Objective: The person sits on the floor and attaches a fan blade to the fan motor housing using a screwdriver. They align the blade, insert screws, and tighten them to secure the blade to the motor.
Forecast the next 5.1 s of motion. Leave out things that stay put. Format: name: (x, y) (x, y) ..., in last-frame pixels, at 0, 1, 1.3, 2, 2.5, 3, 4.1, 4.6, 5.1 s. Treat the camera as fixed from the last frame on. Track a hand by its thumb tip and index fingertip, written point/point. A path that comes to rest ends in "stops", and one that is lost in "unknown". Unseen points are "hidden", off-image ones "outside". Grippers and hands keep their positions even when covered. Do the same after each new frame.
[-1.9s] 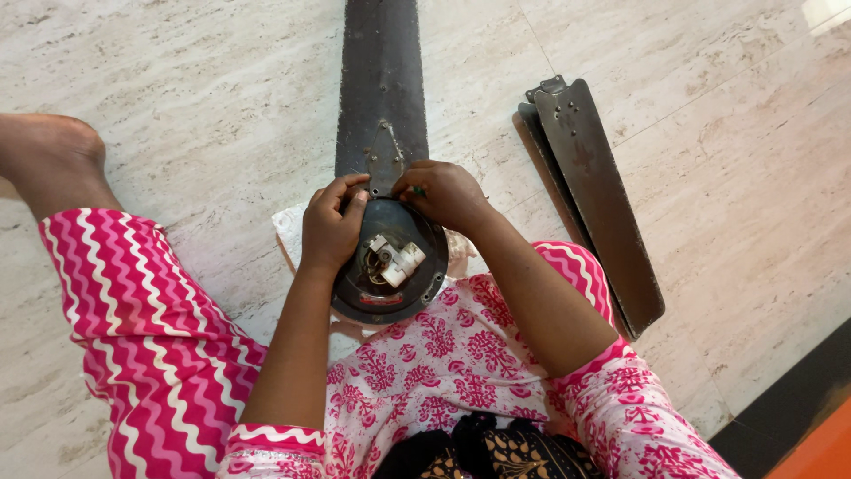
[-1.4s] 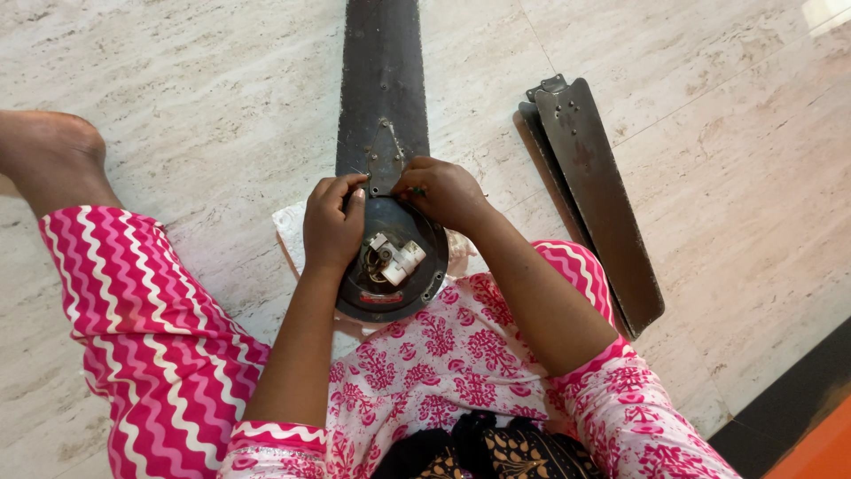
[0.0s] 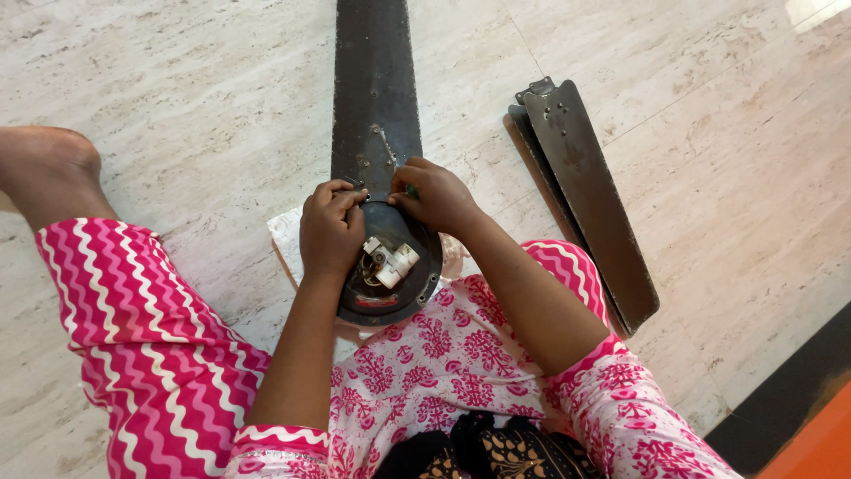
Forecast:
dark brown fan blade: (375, 90) (375, 91) (376, 89) (378, 88) (384, 70) (395, 68) (401, 74) (402, 56) (405, 52)
green-handled screwdriver: (411, 193) (404, 189) (413, 183) (406, 198) (409, 193) (415, 192) hidden hidden (437, 185)
left hand: (354, 205)/(364, 195) (355, 205)/(365, 194) (355, 206)/(366, 196) (359, 205)/(366, 195) (369, 202)/(368, 196) (375, 199)/(364, 197) (375, 204)/(357, 181) (374, 201)/(358, 171) (374, 202)/(351, 152)
right hand: (389, 200)/(397, 190) (389, 198)/(392, 190) (399, 191)/(395, 181) (397, 201)/(391, 196) (398, 201)/(393, 194) (397, 206)/(399, 196) (400, 212)/(430, 175) stops

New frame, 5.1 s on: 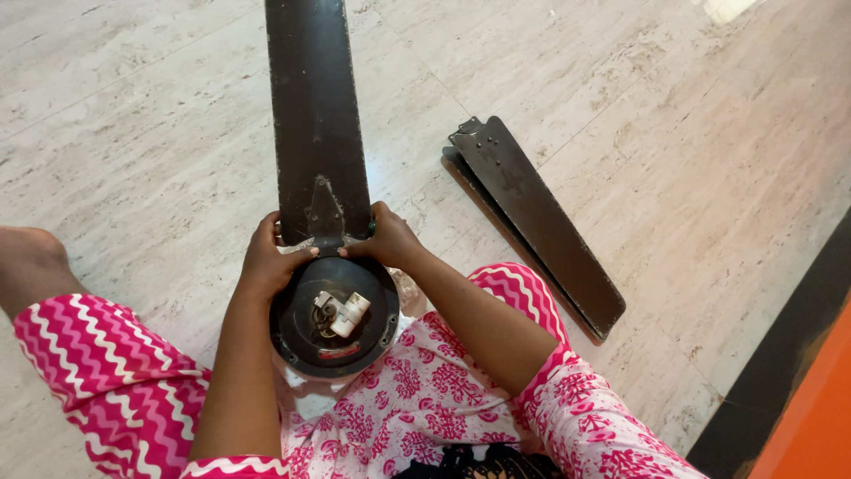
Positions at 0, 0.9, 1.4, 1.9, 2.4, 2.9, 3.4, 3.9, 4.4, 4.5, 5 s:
dark brown fan blade: (316, 117) (307, 121) (310, 123) (311, 123) (307, 124) (309, 122) (308, 124) (310, 116) (305, 92) stops
green-handled screwdriver: (372, 226) (370, 225) (371, 222) (370, 225) (368, 228) (372, 224) (363, 230) (420, 238) (417, 230) stops
right hand: (343, 256)/(371, 216) (349, 247)/(367, 213) (349, 246)/(367, 214) (332, 252)/(375, 213) (334, 253)/(374, 208) (335, 247)/(368, 209) (336, 241)/(349, 228) (347, 251)/(343, 248) stops

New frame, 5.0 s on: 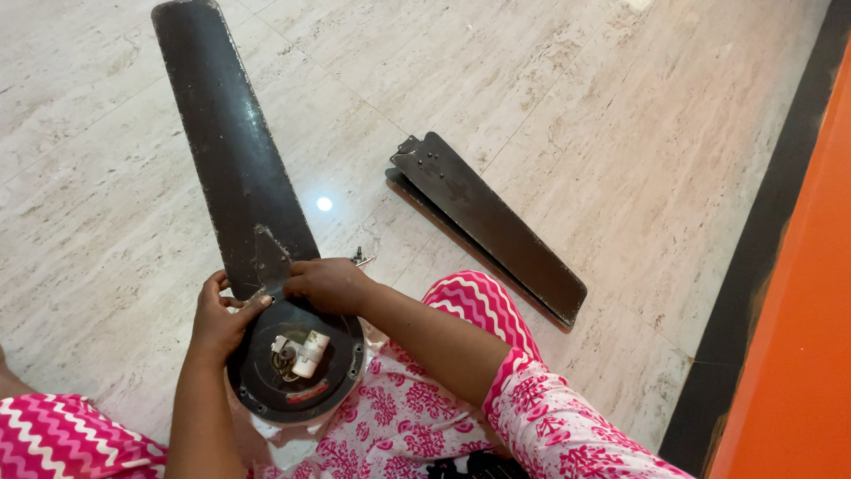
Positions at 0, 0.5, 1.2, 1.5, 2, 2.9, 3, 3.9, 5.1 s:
dark brown fan blade: (230, 144) (229, 144) (231, 147) (229, 147) (233, 154) (237, 161) (237, 161) (234, 165) (237, 175)
green-handled screwdriver: (364, 262) (366, 260) (337, 273) (324, 278) (301, 288) hidden hidden (310, 280) (287, 285)
right hand: (307, 296)/(290, 296) (296, 292)/(293, 292) (289, 295)/(288, 289) (294, 297)/(290, 297) (291, 299)/(289, 294) (298, 304)/(287, 301) (296, 303)/(286, 300) (281, 285)/(278, 266) (285, 281)/(282, 269)

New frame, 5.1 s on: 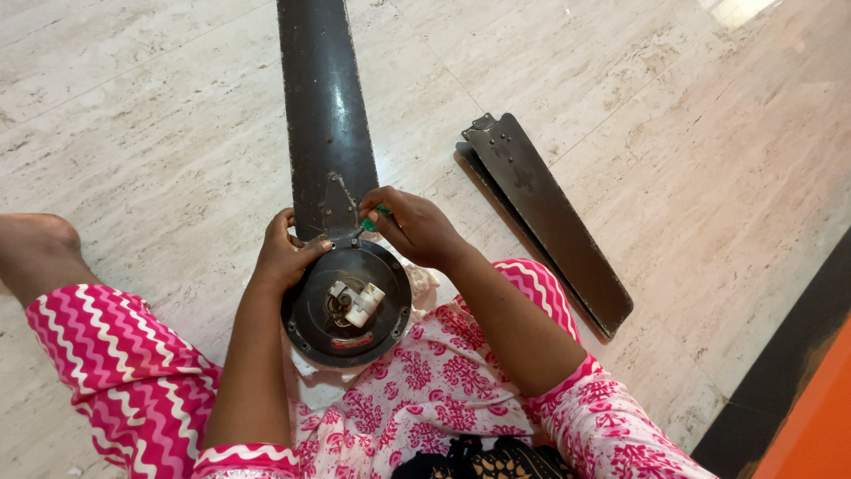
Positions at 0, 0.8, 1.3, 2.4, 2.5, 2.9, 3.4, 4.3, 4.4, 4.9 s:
right hand: (370, 216)/(367, 205) (361, 219)/(360, 205) (362, 216)/(362, 206) (353, 224)/(356, 210) (353, 223)/(355, 209) (354, 225)/(356, 211) (357, 222)/(359, 212) (353, 223)/(359, 208) (358, 217)/(363, 204) (355, 223)/(361, 209)

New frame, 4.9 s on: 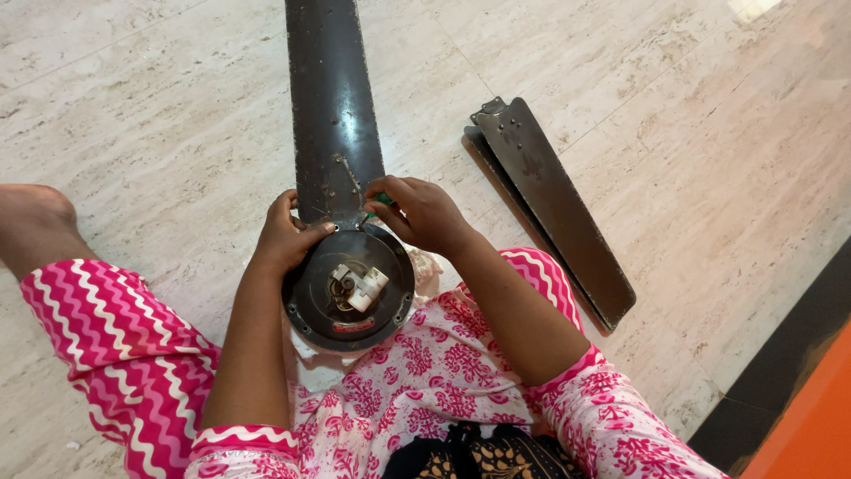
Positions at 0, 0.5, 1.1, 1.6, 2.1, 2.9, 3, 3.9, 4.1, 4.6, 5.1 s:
green-handled screwdriver: (375, 206) (369, 203) (371, 201) (372, 204) (376, 199) (390, 195) (390, 193) (373, 203) (380, 197) (427, 218) (390, 202)
left hand: (332, 229)/(305, 193) (335, 229)/(307, 201) (335, 228)/(290, 188) (361, 223)/(359, 213) (366, 221)/(362, 209) (339, 233)/(353, 220) (340, 230)/(351, 221) (341, 225)/(348, 217) (340, 226)/(350, 222) (342, 228)/(352, 224) (348, 229)/(355, 222)
right hand: (367, 209)/(373, 195) (350, 211)/(368, 196) (354, 209)/(370, 194) (356, 223)/(373, 198) (375, 214)/(357, 178) (390, 183)/(385, 162) (390, 181)/(385, 159) (376, 215)/(365, 188) (374, 202)/(370, 180) (395, 166)/(394, 169) (359, 194)/(367, 186)

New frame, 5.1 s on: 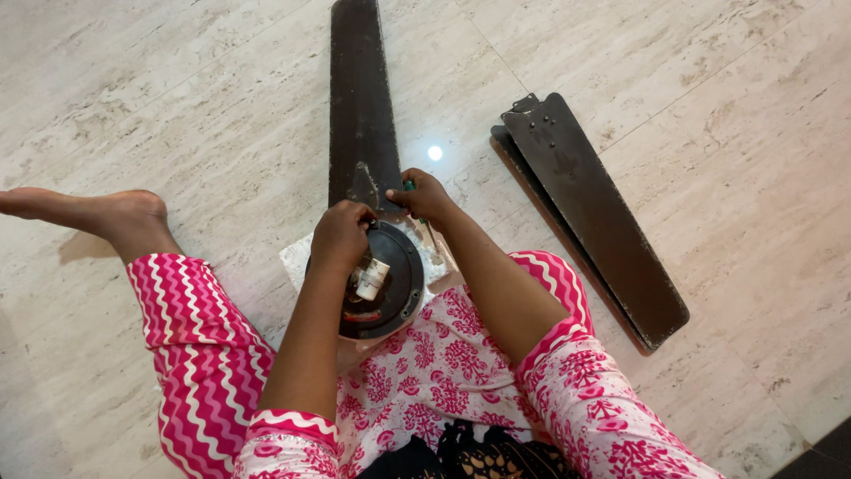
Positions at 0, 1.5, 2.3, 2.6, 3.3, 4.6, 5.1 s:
dark brown fan blade: (362, 109) (344, 96) (346, 96) (347, 96) (363, 100) (370, 108) (367, 112)
green-handled screwdriver: (416, 200) (408, 188) (405, 188) (404, 188) (407, 190) (418, 192) (431, 176)
right hand: (384, 192)/(397, 185) (384, 189)/(390, 179) (382, 189)/(389, 180) (380, 190)/(388, 182) (384, 192)/(396, 185) (392, 196)/(408, 187) (407, 175)/(414, 165)

